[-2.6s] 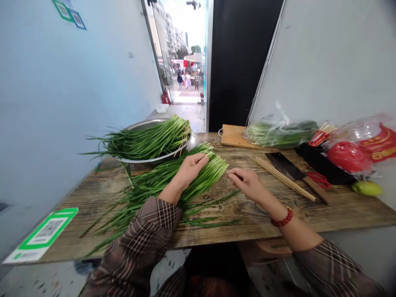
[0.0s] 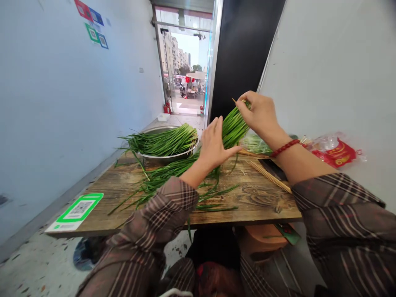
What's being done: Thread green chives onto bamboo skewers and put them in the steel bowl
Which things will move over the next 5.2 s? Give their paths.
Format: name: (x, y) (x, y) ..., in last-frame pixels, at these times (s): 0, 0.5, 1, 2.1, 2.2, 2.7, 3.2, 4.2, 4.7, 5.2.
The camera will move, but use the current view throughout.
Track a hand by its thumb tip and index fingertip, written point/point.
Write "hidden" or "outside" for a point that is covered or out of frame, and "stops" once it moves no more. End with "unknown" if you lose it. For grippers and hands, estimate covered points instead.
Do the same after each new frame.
bunch of green chives on a skewer: (225, 135) (224, 142) (161, 116) (171, 141) stops
pile of loose green chives: (164, 177) (164, 177) (164, 177) (164, 177) (164, 177) (164, 177) (164, 177) (185, 170) stops
left hand: (237, 146)/(222, 117) (228, 145)/(232, 125) (170, 120)/(176, 111) (175, 134)/(166, 123) (174, 132)/(166, 122) (204, 160)/(201, 157) (204, 211)/(207, 204) (213, 175)/(215, 170) (215, 174)/(215, 174) (216, 174)/(216, 175)
right hand: (237, 102)/(237, 104) (254, 107)/(251, 113) (241, 127)/(237, 125) (239, 161)/(237, 161) (238, 162)/(236, 162) (235, 180)/(231, 179) (226, 185)/(226, 185) (218, 177)/(215, 176) (251, 166)/(248, 164) (261, 168)/(262, 169)

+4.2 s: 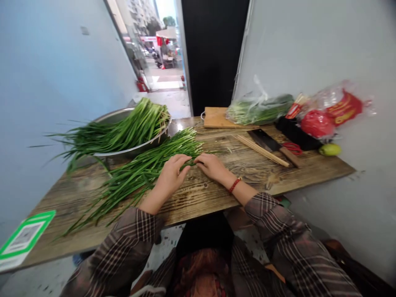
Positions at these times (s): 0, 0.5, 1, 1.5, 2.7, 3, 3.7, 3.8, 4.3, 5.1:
bundle of bamboo skewers: (263, 151) (263, 151) (263, 151) (263, 152) (260, 150) (254, 148) (241, 147) (239, 149) (234, 157) (246, 146)
left hand: (189, 166)/(192, 159) (194, 162)/(195, 161) (194, 163)/(195, 163) (196, 166)/(197, 166) (197, 164)/(197, 165) (196, 165)/(197, 165) (196, 164)/(198, 163) (197, 164)/(198, 160) (203, 167)/(203, 170) (192, 163)/(189, 169)
right hand: (199, 164)/(195, 164) (237, 144)/(234, 143) (249, 144)/(251, 144) (249, 143)/(251, 144) (245, 141)/(245, 138) (239, 138)/(240, 137) (228, 139)/(227, 139) (222, 148)/(221, 149) (212, 167)/(212, 168) (240, 150)/(239, 144)

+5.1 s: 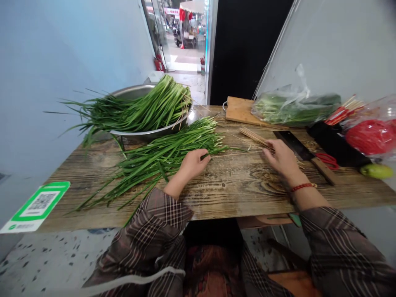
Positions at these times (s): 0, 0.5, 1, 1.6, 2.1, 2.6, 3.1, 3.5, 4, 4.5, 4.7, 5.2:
pile of loose green chives: (168, 151) (168, 151) (168, 151) (177, 149) (182, 156) (174, 150) stops
green chive stalk: hidden hidden hidden hidden hidden hidden hidden hidden (176, 157) (171, 157) (180, 150) (199, 125)
left hand: (210, 157)/(206, 163) (209, 158)/(210, 153) (199, 144)/(202, 138) (194, 145)/(195, 139) (204, 170)/(210, 161) (199, 159)/(199, 158) (209, 174)/(216, 162) (204, 142)/(200, 141) (179, 155)/(174, 158) (176, 163)/(175, 154) (185, 146)/(184, 146) (215, 122)/(217, 119)
right hand: (265, 150)/(265, 144) (229, 154)/(227, 155) (234, 136)/(231, 138) (241, 133)/(235, 134) (244, 132)/(238, 133) (243, 133)/(237, 134) (242, 134)/(236, 135) (240, 135)/(234, 136) (241, 135)/(235, 136) stops

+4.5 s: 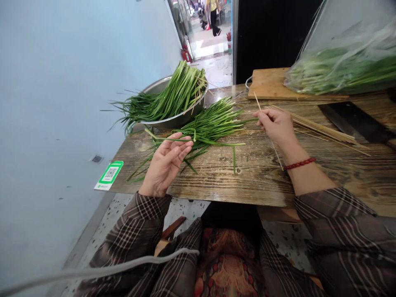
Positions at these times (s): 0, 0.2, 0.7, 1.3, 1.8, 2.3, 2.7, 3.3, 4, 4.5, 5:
single bamboo skewer: (269, 133) (272, 132) (273, 130) (270, 130) (271, 130) (266, 136) (263, 142) (258, 156) (257, 158) stops
green chive stalk: (179, 139) (184, 132) (206, 106) hidden hidden hidden hidden hidden hidden hidden hidden
left hand: (183, 145)/(183, 137) (186, 127)/(188, 128) (223, 99)/(226, 96) (229, 135)/(228, 136) (233, 141)/(233, 138) (229, 134)/(230, 136) (226, 130)/(228, 132) (227, 130)/(228, 131) (227, 131)/(229, 131) (227, 132)/(229, 132) (228, 134)/(229, 135)
right hand: (260, 114)/(254, 116) (261, 113)/(255, 116) (263, 111)/(257, 113) (261, 111)/(255, 114) (262, 111)/(255, 114) (255, 116)/(250, 111) (246, 122)/(239, 121) (240, 139)/(229, 129) (239, 141)/(228, 131) (239, 142)/(229, 133) (238, 140)/(233, 125)

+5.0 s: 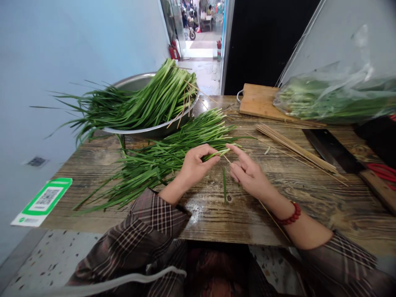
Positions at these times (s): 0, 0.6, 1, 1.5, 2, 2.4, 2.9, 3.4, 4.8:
green chive stalk: (197, 164) (204, 169) (206, 168) (206, 168) (207, 169) (208, 170) (208, 171) (207, 171) (210, 169)
green chive stalk: hidden hidden (196, 159) (197, 158) (198, 157) (198, 159) (198, 163) (204, 167) (210, 167)
left hand: (221, 157)/(220, 158) (225, 159)/(225, 162) (220, 153)/(218, 153) (222, 155)/(221, 154) (221, 155)/(221, 153) (221, 156)/(223, 155) (220, 156)/(222, 158) (223, 159)/(226, 161) (224, 152)/(227, 150)
right hand: (231, 166)/(226, 146) (230, 161)/(227, 158) (230, 163)/(226, 159) (229, 165)/(220, 156) (230, 165)/(220, 155) (230, 164)/(222, 153) (230, 163)/(227, 143) (230, 160)/(229, 156) (234, 161)/(227, 153)

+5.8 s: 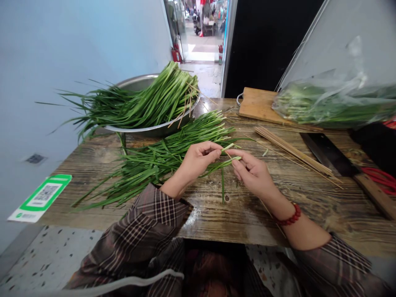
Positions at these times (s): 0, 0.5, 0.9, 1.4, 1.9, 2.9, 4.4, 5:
single bamboo skewer: (255, 192) (255, 194) (252, 192) (252, 194) (254, 196) (255, 196) (254, 204) (256, 198)
left hand: (223, 153)/(224, 153) (223, 154)/(225, 155) (225, 157)/(227, 161) (228, 162)/(226, 171) (213, 146)/(215, 143) (214, 150)/(217, 150) (217, 147)/(216, 153) (214, 150)/(218, 149)
right hand: (233, 162)/(225, 154) (232, 161)/(231, 142) (232, 160)/(231, 152) (229, 159)/(230, 158) (227, 160)/(229, 163) (232, 156)/(226, 155) (246, 153)/(240, 149) (230, 165)/(229, 162)

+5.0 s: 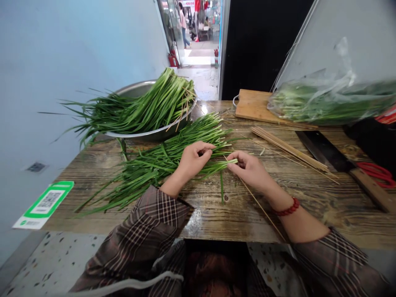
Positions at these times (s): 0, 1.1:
left hand: (211, 151)/(215, 150) (217, 155)/(222, 154)

